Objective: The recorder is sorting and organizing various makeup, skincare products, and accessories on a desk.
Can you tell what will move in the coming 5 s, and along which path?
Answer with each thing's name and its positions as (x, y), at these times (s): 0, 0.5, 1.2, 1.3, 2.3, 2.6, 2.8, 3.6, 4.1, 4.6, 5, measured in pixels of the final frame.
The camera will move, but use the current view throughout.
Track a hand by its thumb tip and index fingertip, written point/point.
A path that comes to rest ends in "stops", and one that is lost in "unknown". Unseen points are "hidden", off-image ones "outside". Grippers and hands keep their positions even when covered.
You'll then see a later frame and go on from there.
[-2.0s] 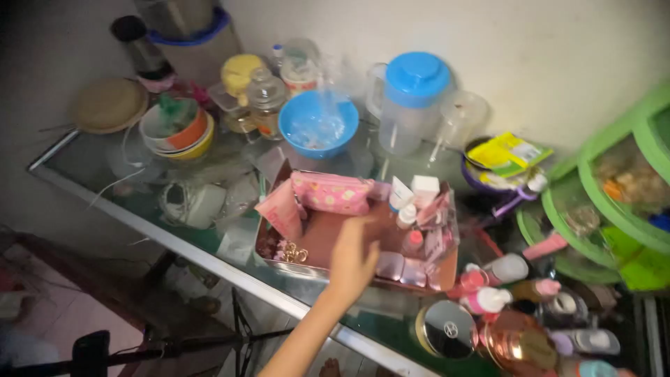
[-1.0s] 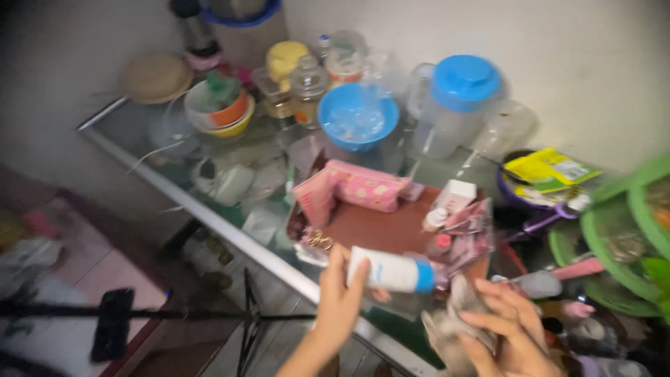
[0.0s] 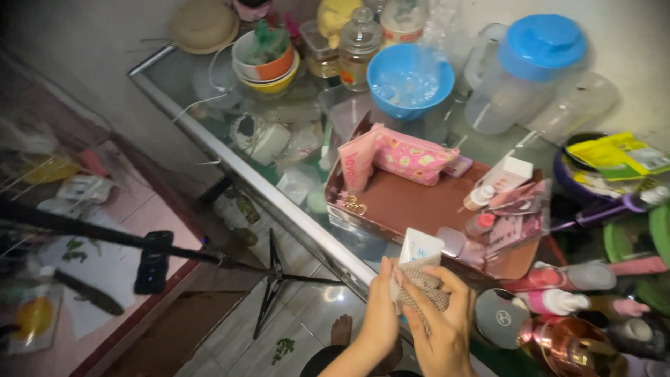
white tube with blue cap: (418, 262) (423, 287) (423, 289) (423, 287) (511, 316) (532, 360) (503, 318) (452, 278) (452, 297) (473, 276) (592, 311)
beige checked cloth: (421, 290) (467, 257) (483, 265) (485, 272) (535, 330) (634, 343) (588, 332) (480, 292) (477, 322) (499, 330) outside
left hand: (384, 262)/(413, 263) (400, 274)/(425, 286) (423, 309)/(412, 276) (422, 307)/(412, 276) (488, 299)/(510, 321) (515, 335)/(544, 358) (491, 303)/(514, 331) (486, 295)/(476, 270) (505, 310)/(488, 282) (504, 299)/(503, 284) (594, 347)/(615, 296)
right hand: (418, 302)/(416, 272) (451, 266)/(452, 245) (463, 278)/(459, 255) (473, 282)/(473, 259) (545, 336)/(562, 312) (627, 343)/(648, 320) (577, 339)/(596, 313) (501, 322)/(511, 298) (506, 313)/(495, 295) (524, 319)/(522, 310) (625, 338)/(659, 312)

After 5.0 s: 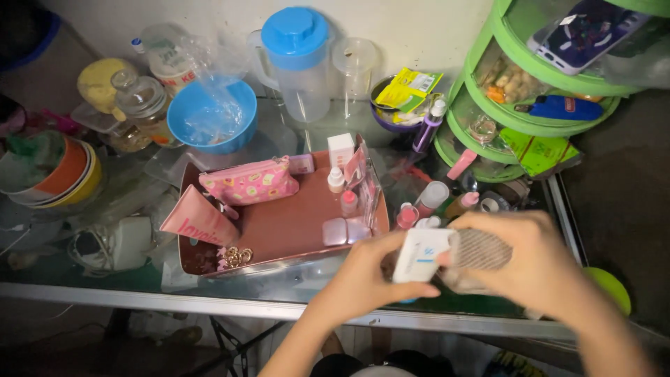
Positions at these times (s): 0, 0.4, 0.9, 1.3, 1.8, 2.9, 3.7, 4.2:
white tube with blue cap: (421, 259) (418, 156) (400, 188) (400, 186) hidden (399, 201) stops
beige checked cloth: (476, 258) (458, 162) (422, 176) (431, 170) (420, 185) (348, 313) (369, 327) (319, 318)
small white pump bottle: (336, 180) (336, 180) (332, 181) (317, 189) (352, 252) (337, 308) (345, 311) hidden
left hand: (431, 291)/(426, 238) (315, 184)/(311, 178) (339, 186)/(326, 171) (324, 196)/(312, 186) (347, 271)/(340, 235) (339, 320)/(337, 302) (337, 336)/(343, 302) (294, 334)/(297, 304)
right hand: (446, 267)/(455, 231) (455, 167)/(444, 141) (425, 180)/(402, 177) (420, 187)/(407, 170) (432, 149)/(425, 130) (358, 294)/(344, 276) (350, 322)/(338, 300) (311, 307)/(300, 281)

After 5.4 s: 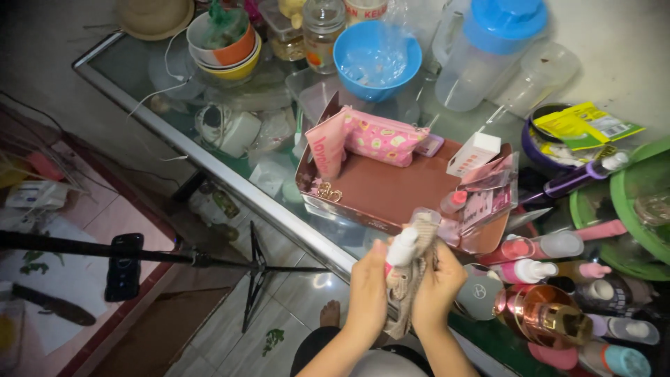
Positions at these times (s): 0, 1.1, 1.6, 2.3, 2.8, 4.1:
beige checked cloth: (412, 270) (415, 288) (421, 281) (416, 301) (424, 278) (464, 248)
small white pump bottle: (400, 254) (394, 252) (398, 257) (400, 268) (385, 257) (411, 263)
left hand: (376, 244)/(405, 248) (394, 261)/(387, 247) (395, 259)/(390, 259) (382, 242)/(413, 268) (389, 245)/(399, 245) (405, 273)/(404, 249)
right hand: (420, 242)/(413, 228) (413, 250)/(401, 225) (415, 259)/(408, 231) (428, 265)/(417, 238) (445, 243)/(433, 235) (470, 237)/(452, 220)

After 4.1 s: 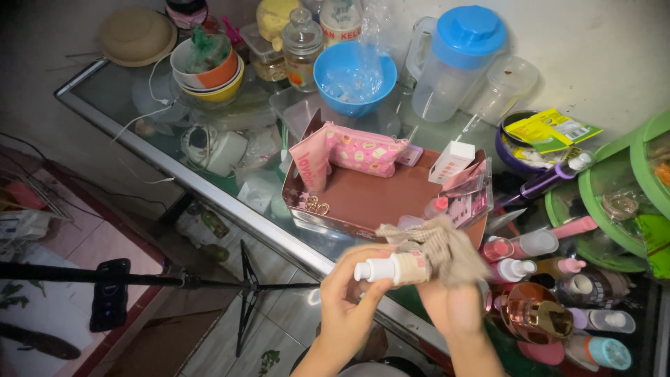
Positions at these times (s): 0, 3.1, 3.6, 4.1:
beige checked cloth: (445, 251) hidden hidden (503, 269)
small white pump bottle: (396, 269) (523, 237) stops
white cosmetic carton: (452, 162) (452, 162) (463, 158) (396, 298)
left hand: (391, 279)/(387, 256) (476, 136)/(498, 120) (489, 158)/(481, 137) (394, 280)/(411, 256)

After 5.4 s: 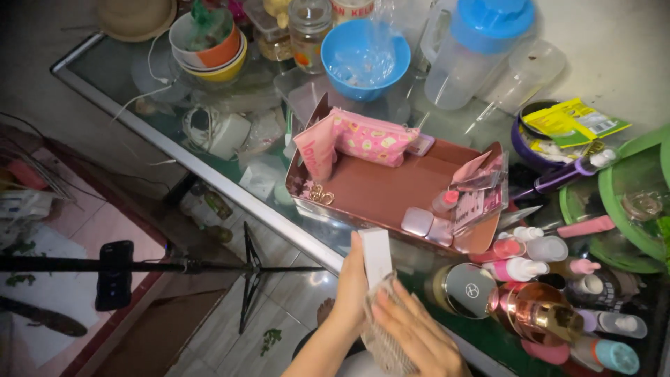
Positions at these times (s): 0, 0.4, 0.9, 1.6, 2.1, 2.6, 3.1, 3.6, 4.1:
beige checked cloth: (385, 330) (471, 302) (387, 312) (397, 288) (467, 303) (396, 291) (449, 283) (420, 287) (412, 293)
white cosmetic carton: (377, 268) (377, 278) (380, 269) (386, 271) (385, 270) (392, 246) (391, 250) (386, 248) (386, 241)
left hand: (354, 236)/(387, 250) (368, 239)/(395, 263) (360, 240)/(389, 244) (373, 241)/(399, 244) (380, 234)/(411, 255) (373, 226)/(404, 237) (365, 235)/(399, 227) (361, 237)/(398, 233) (360, 230)/(404, 227)
right hand: (398, 342)/(384, 308) (475, 314)/(474, 292) (409, 332)/(384, 289) (397, 298)/(400, 257) (477, 312)/(477, 287) (391, 313)/(393, 268) (436, 311)/(462, 266) (415, 286)/(421, 269) (401, 296)/(413, 278)

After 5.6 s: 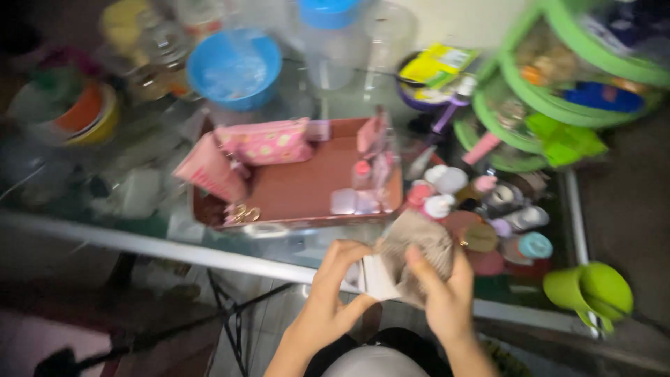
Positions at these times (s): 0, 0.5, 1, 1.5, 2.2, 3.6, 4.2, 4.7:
beige checked cloth: (417, 254) outside outside (505, 143) (530, 145) (378, 237) (346, 240) (370, 243)
white cosmetic carton: (372, 276) (467, 328) (546, 248) (473, 152) (461, 161) stops
small bottle with pink dropper cap: (361, 175) (361, 175) (361, 175) (361, 175) (343, 176) (344, 263) (328, 261) (318, 273)
left hand: (374, 295)/(369, 250) (490, 351)/(503, 306) (468, 235)/(474, 197) (345, 183)/(344, 163) (358, 175)/(343, 165) (345, 276)/(320, 251) (322, 287)/(294, 267) (317, 289)/(291, 275)
right hand: (414, 250)/(417, 231) (514, 357)/(532, 339) (611, 268)/(658, 235) (480, 143)/(492, 122) (501, 131)/(508, 119) (338, 258)/(333, 235) (319, 260)/(314, 237) (362, 247)/(347, 223)

